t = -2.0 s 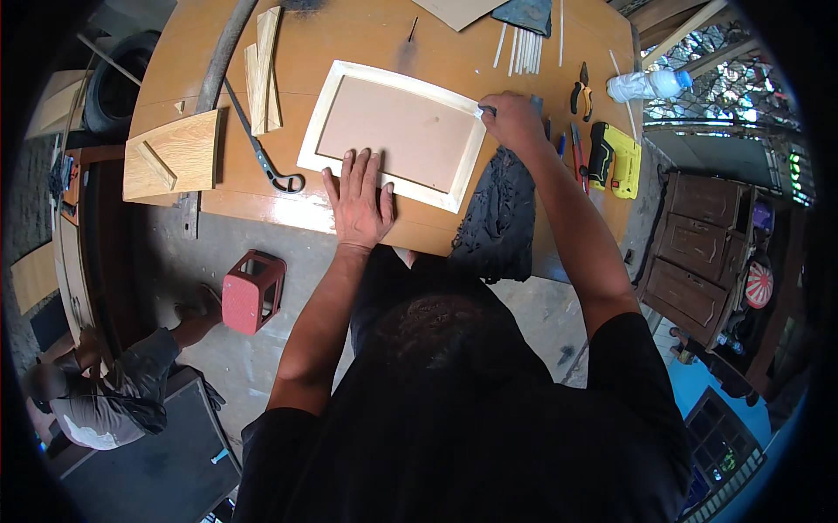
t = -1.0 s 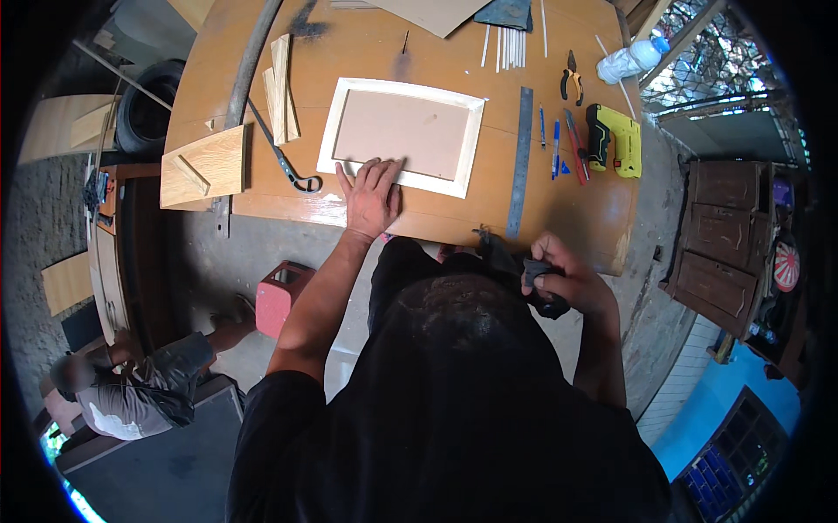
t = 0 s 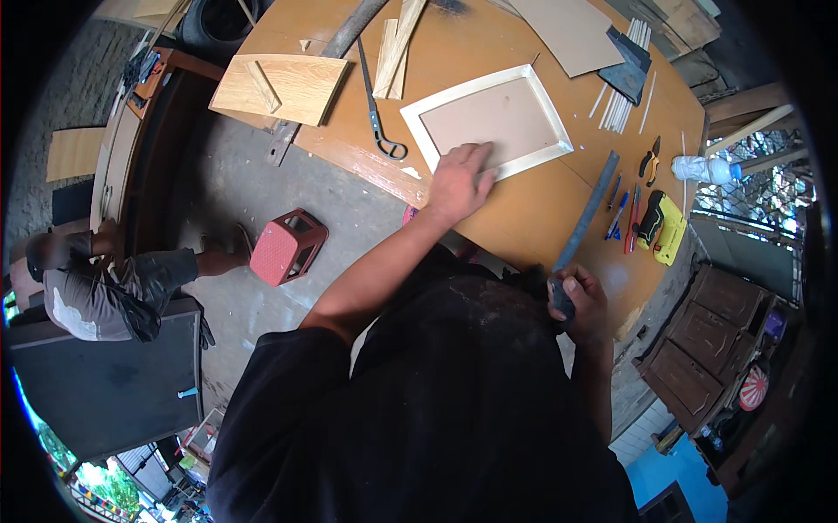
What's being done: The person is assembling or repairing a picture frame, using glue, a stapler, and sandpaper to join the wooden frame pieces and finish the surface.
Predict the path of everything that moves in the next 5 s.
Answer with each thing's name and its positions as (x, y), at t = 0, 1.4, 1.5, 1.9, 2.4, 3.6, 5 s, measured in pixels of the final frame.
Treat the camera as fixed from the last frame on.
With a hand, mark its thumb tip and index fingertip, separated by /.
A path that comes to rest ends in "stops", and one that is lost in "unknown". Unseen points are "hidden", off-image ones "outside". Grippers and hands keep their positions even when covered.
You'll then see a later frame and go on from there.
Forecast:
dark gray rag: (543, 290) (453, 237) (449, 238) (440, 238) (424, 211) (402, 200) (382, 189)
left hand: (493, 174)/(491, 148) (459, 139)/(443, 88) (460, 141)/(445, 89) (461, 142)/(449, 92) (436, 180)/(449, 166) (437, 179)/(448, 175) (411, 165)/(398, 171)
right hand: (564, 281)/(557, 281) (465, 204)/(468, 194) (461, 200)/(465, 189) (453, 203)/(454, 193) (435, 207)/(433, 201) (471, 206)/(483, 191) (506, 191)/(516, 184)

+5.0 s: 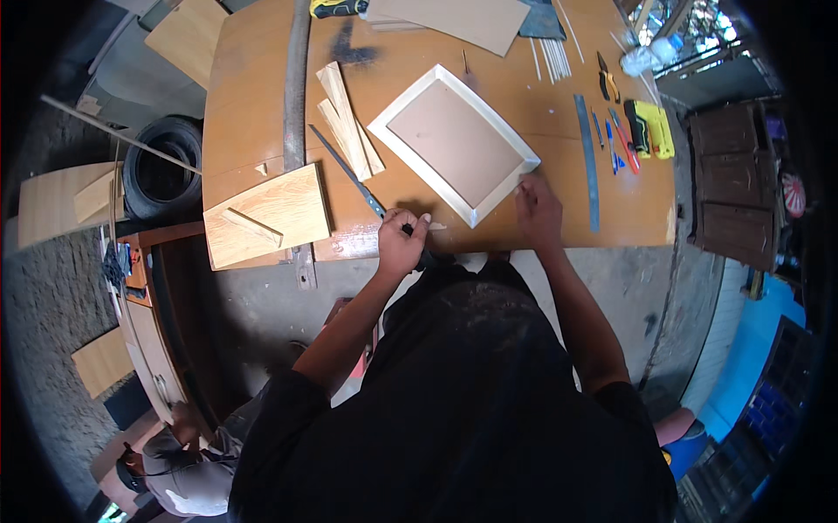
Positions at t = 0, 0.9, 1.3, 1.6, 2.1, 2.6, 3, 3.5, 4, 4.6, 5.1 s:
wooden picture frame with brown backing: (454, 144) (458, 148) (469, 156) (488, 147) outside outside (580, 0) (580, 11) (582, 20) (591, 28) (605, 22)
dark gray rag: (426, 259) (427, 248) (427, 250) (425, 254) (479, 229) (629, 93) (641, 63) stops
thin pale wooden strip: (636, 71) (636, 71) (636, 71) (636, 71) (636, 71) (636, 71) (636, 71) (630, 50) (615, 46) (571, 51) (613, 72)
left hand: (427, 218)/(420, 229) (444, 199)/(444, 193) (437, 205)/(433, 194) (415, 212)/(416, 203) (424, 207)/(418, 202) (528, 90)/(521, 75) (603, 55)/(609, 47) (606, 67)/(607, 67) (573, 60)/(574, 55) (538, 73)/(539, 68) (579, 100)/(576, 95)
right hand: (516, 190)/(520, 178) (494, 127)/(504, 125) (506, 139)/(503, 142) (525, 133)/(519, 134) outside outside (611, 2)/(602, 1) (608, 12)/(600, 11) (610, 20)/(602, 19) (625, 35)/(625, 29) (649, 74)/(641, 44)

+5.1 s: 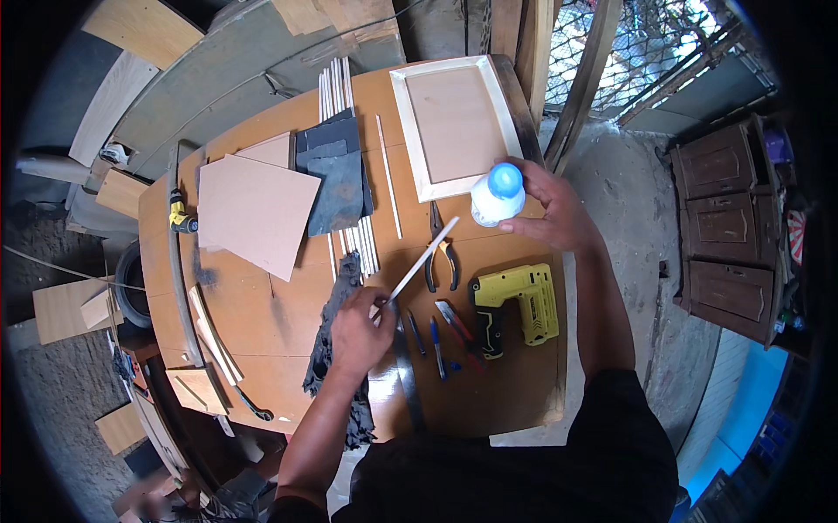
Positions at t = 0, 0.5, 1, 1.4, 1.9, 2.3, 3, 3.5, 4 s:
dark gray rag: (334, 353) (334, 353) (334, 353) (334, 353) (334, 353) (292, 405) (172, 404) (124, 317) (133, 318)
thin pale wooden strip: (419, 264) (458, 253) (402, 217) (389, 200) (374, 204) (374, 204) (374, 204) hidden hidden
plastic water bottle with blue cap: (498, 196) (537, 219) stops
left hand: (385, 306)/(383, 298) (413, 287)/(412, 278) (392, 260)/(387, 253) (390, 223)/(377, 213) (336, 392)/(318, 372) (319, 405)/(318, 394) (177, 389)/(171, 372) (105, 305)/(103, 294) (196, 383)/(189, 370)
right hand: (505, 227)/(503, 159) (538, 251)/(544, 186) (560, 279)/(587, 217) (568, 311)/(590, 271) (408, 374)/(416, 360) (347, 384)/(342, 363) (280, 422)/(272, 404) (300, 411)/(305, 398) (297, 402)/(294, 384)

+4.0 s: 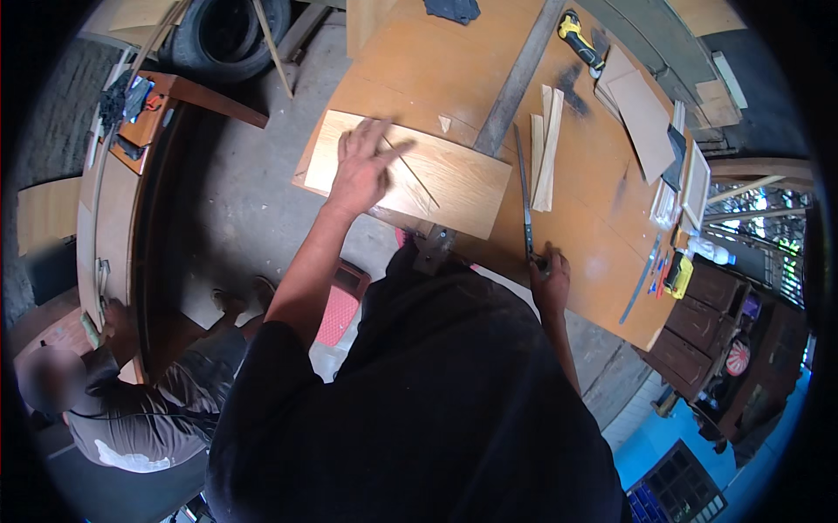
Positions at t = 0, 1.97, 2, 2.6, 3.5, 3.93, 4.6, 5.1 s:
narrow hand saw with black handle: (528, 220) (509, 209) (505, 209) (493, 246) (496, 251) (517, 263) (506, 250) (494, 252)
short wooden frame piece: (410, 177) (451, 166) stops
left hand: (377, 165)/(401, 141) (459, 184)/(466, 162) (459, 184)/(466, 161) (458, 187)/(468, 168) stops
right hand: (531, 264)/(549, 245) (496, 215)/(495, 216) (495, 213)/(492, 215) (484, 270)/(492, 255) (480, 281)/(492, 253) (491, 295)/(503, 273) (496, 289)/(507, 262) (482, 284)/(491, 255)

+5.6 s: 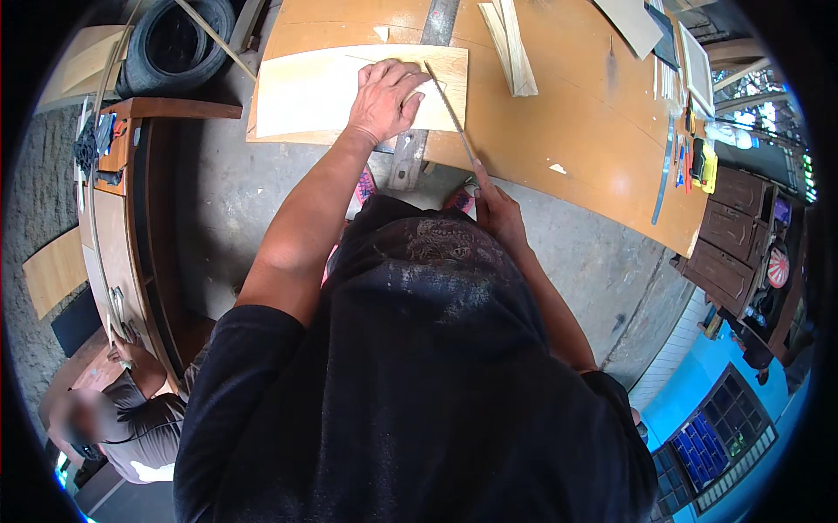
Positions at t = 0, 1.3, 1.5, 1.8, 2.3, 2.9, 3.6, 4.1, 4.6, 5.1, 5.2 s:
narrow hand saw with black handle: (469, 148) (470, 142) (470, 147) (470, 141) (472, 149) (472, 143) (465, 134) (477, 158) (481, 164) (482, 164) (477, 153)
right hand: (477, 195)/(477, 160) (480, 189)/(476, 152) (478, 192)/(475, 157) (479, 186)/(475, 152) (483, 194)/(478, 160) (482, 189)/(478, 156) (477, 175)/(471, 144) (482, 200)/(480, 164) (488, 205)/(484, 170) (486, 202)/(483, 168) (484, 193)/(480, 159)

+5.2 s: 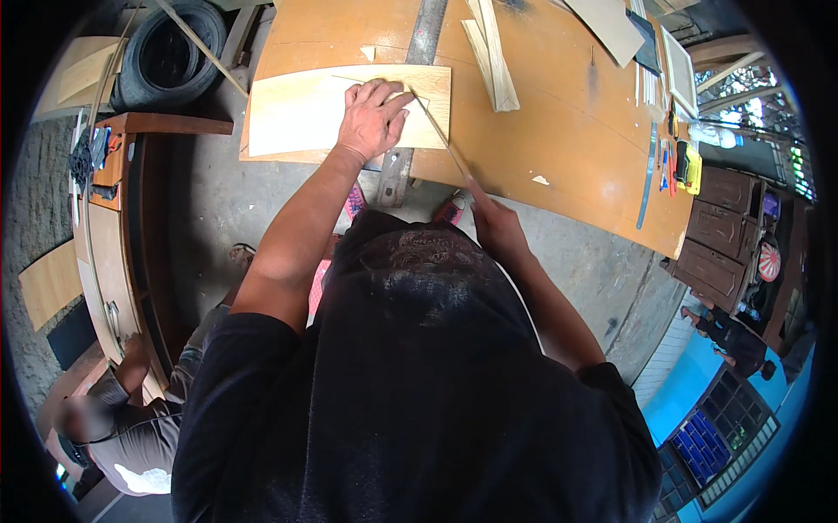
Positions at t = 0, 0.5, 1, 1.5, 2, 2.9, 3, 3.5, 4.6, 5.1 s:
narrow hand saw with black handle: (462, 167) (465, 170) (457, 160) (449, 149) (453, 153) (450, 151) (455, 159) (462, 175) (453, 153) (450, 151)
right hand: (469, 206)/(465, 174) (473, 209)/(468, 177) (465, 205)/(462, 169) (460, 194)/(456, 161) (463, 194)/(459, 161) (461, 194)/(455, 159) (464, 203)/(459, 168) (467, 208)/(463, 176) (462, 193)/(457, 161) (459, 193)/(455, 160)

